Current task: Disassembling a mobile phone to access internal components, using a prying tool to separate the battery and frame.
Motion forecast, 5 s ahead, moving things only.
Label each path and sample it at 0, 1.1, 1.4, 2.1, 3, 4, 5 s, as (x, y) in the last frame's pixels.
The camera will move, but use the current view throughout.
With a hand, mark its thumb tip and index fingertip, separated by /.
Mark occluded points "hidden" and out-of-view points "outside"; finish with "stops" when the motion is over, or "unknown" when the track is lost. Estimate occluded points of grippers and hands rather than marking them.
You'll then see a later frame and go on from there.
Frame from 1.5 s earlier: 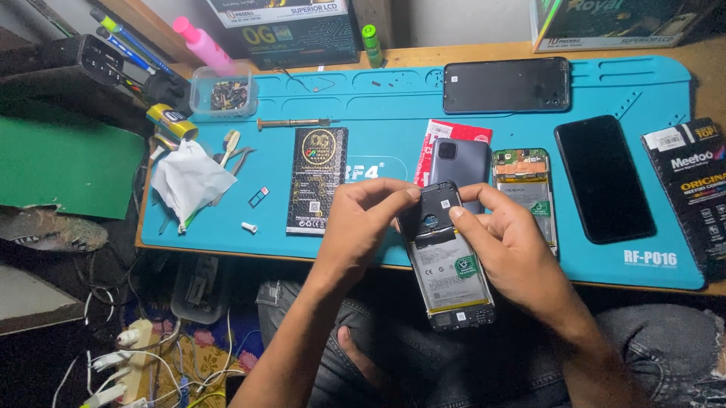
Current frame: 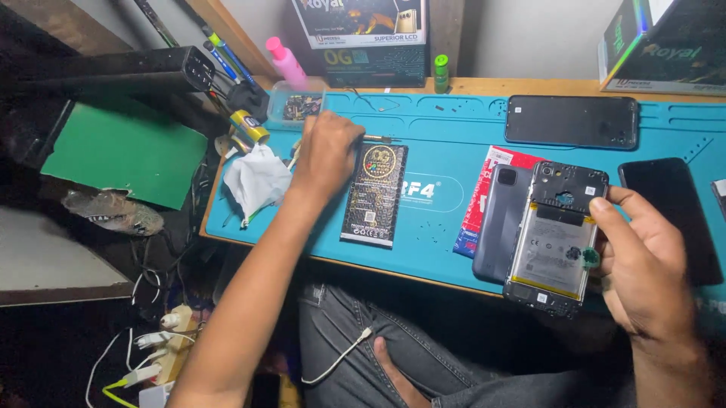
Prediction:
opened phone with exposed battery: (556, 239) (545, 244) (539, 246) (524, 254) (526, 250) (525, 252) (539, 244)
small metal precision screwdriver: (368, 137) (387, 194) (394, 193) (494, 222) (506, 238) (502, 241) (536, 228)
left hand: (342, 142)/(358, 141) (374, 197)/(385, 183) (386, 196)/(396, 185) (485, 228)/(489, 211) (491, 236)/(503, 229) (486, 238)/(503, 233) (527, 219)/(532, 225)
right hand: (598, 201)/(592, 197) (585, 206)/(578, 198) (578, 208)/(575, 202) (533, 224)/(530, 212) (541, 220)/(534, 213) (539, 223)/(530, 215) (552, 223)/(549, 184)

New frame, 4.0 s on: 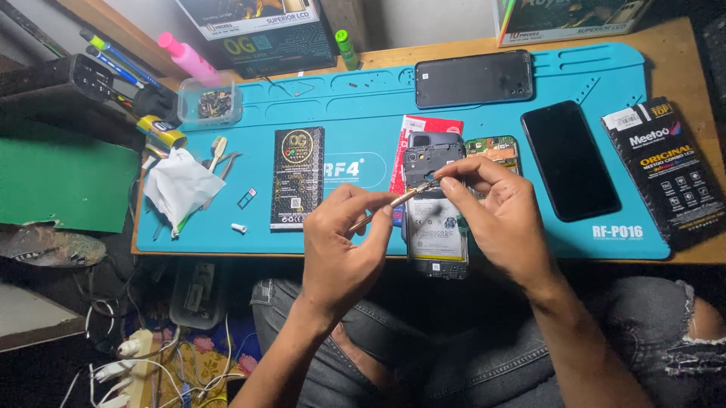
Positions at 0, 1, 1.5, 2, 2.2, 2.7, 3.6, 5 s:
small metal precision screwdriver: (392, 204) (404, 185) (413, 188) (444, 166) (444, 163) (437, 165) (424, 168) (423, 199)
left hand: (387, 205)/(403, 198) (410, 180)/(417, 184) (418, 182)/(425, 186) (426, 174)/(430, 181) (435, 157)/(408, 191) (417, 165)/(418, 174) (423, 167)/(434, 176) (426, 199)/(435, 194)
right hand: (442, 183)/(435, 177) (446, 180)/(440, 143) (445, 179)/(440, 139) (455, 188)/(445, 143) (454, 187)/(446, 143) (452, 189)/(445, 149) (455, 180)/(443, 173) (456, 175)/(452, 171)

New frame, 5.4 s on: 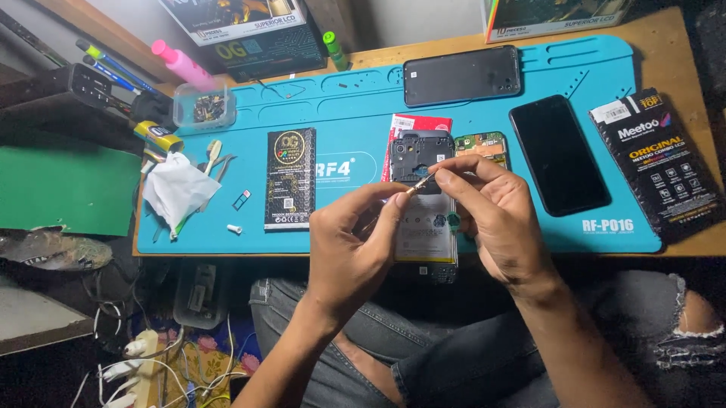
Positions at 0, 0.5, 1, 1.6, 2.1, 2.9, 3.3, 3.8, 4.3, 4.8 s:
opened phone with exposed battery: (424, 209) (428, 191) (424, 191) (426, 194) (428, 194) (418, 203) (416, 207) (416, 205) (416, 203) (423, 199)
small metal precision screwdriver: (403, 197) (398, 208) (407, 204) (425, 194) (427, 189) (396, 187) (407, 192) (405, 190) (404, 194) (404, 201)
left hand: (403, 196)/(414, 189) (410, 206)/(411, 201) (417, 202)/(417, 200) (420, 194)/(409, 202) (423, 195)/(403, 211) (394, 186)/(410, 196) (403, 193)/(416, 195) (402, 190)/(413, 193) (402, 193)/(413, 196) (406, 199)/(417, 202)
right hand: (439, 174)/(436, 169) (440, 180)/(454, 118) (434, 188)/(444, 122) (433, 189)/(443, 123) (429, 191)/(443, 125) (437, 182)/(430, 181) (431, 186)/(425, 184) (426, 180)/(420, 180) (428, 183)/(424, 180) (440, 177)/(435, 173)

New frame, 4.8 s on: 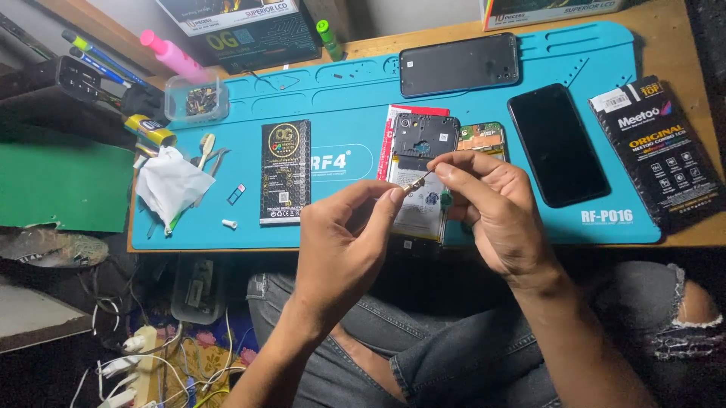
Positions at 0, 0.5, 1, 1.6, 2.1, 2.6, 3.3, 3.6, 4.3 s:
opened phone with exposed battery: (420, 190) (422, 187) (426, 174) (424, 174) (426, 172) (431, 170) (425, 185) stops
small metal precision screwdriver: (400, 193) (393, 196) (396, 172) (416, 152) (420, 150) (420, 154) (414, 176) (414, 178) (410, 189)
left hand: (402, 191)/(414, 193) (406, 189)/(413, 185) (409, 169)/(410, 161) (410, 160)/(391, 195) (415, 159)/(385, 196) (419, 161)/(406, 178) (412, 176)/(428, 181) (414, 177)/(429, 181) (413, 190)/(423, 191)
right hand: (438, 168)/(433, 164) (431, 172)/(430, 146) (431, 177)/(448, 116) (431, 178)/(449, 119) (432, 181)/(448, 120) (435, 178)/(451, 118) (427, 167)/(426, 167) (432, 167)/(430, 165) (448, 163)/(439, 158)

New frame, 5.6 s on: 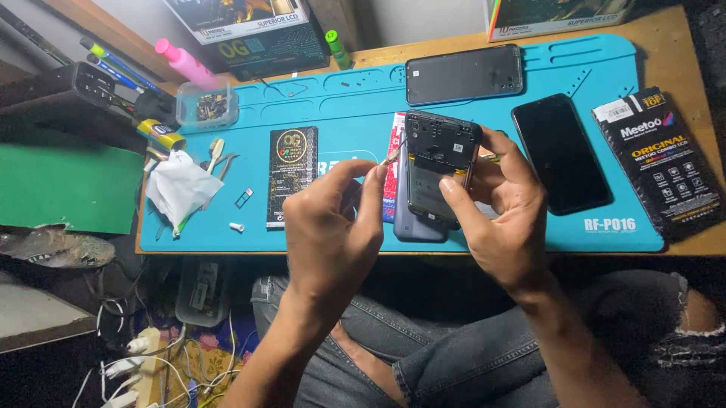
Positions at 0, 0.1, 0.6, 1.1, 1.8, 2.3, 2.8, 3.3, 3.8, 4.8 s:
opened phone with exposed battery: (437, 172) (436, 173) (439, 173) (445, 186) (442, 194) (438, 190) (441, 183) (442, 183) (450, 165) (448, 166)
small metal precision screwdriver: (378, 169) (373, 174) (384, 166) (409, 171) (420, 199) (410, 198) (408, 204) (407, 202) (388, 179) (399, 166)
left hand: (381, 171)/(386, 179) (385, 173)/(378, 170) (392, 170)/(390, 157) (410, 173)/(406, 178) (428, 200)/(436, 187) (420, 198)/(426, 189) (414, 198)/(419, 190) (410, 195)/(418, 186) (396, 174)/(404, 163) (401, 172)/(399, 161)
right hand: (443, 182)/(463, 132) (444, 182)/(458, 134) (449, 182)/(460, 131) (455, 182)/(468, 125) (439, 173)/(436, 179) (448, 176)/(440, 171) (444, 173)/(440, 168) (447, 173)/(440, 156) (447, 176)/(471, 118) (449, 180)/(469, 126)

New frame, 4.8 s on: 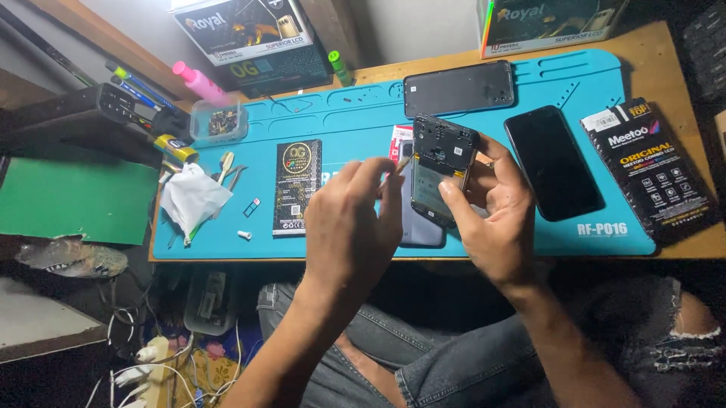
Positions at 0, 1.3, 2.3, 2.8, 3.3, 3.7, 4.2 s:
opened phone with exposed battery: (440, 173) (433, 194) (437, 184) (437, 184) (437, 182) (441, 173) (437, 173)
small metal precision screwdriver: (394, 173) (407, 199) (408, 209) (409, 208) (399, 203) (400, 198) (413, 182)
left hand: (395, 178)/(393, 169) (416, 194)/(419, 190) (422, 205)/(425, 202) (421, 204)/(422, 200) (409, 203)/(412, 197) (414, 198)/(413, 187) (407, 189)/(407, 196)
right hand: (441, 186)/(458, 136) (433, 182)/(429, 181) (449, 176)/(442, 173) (451, 177)/(445, 171) (442, 185)/(476, 110) (443, 184)/(468, 126) (439, 186)/(462, 131)

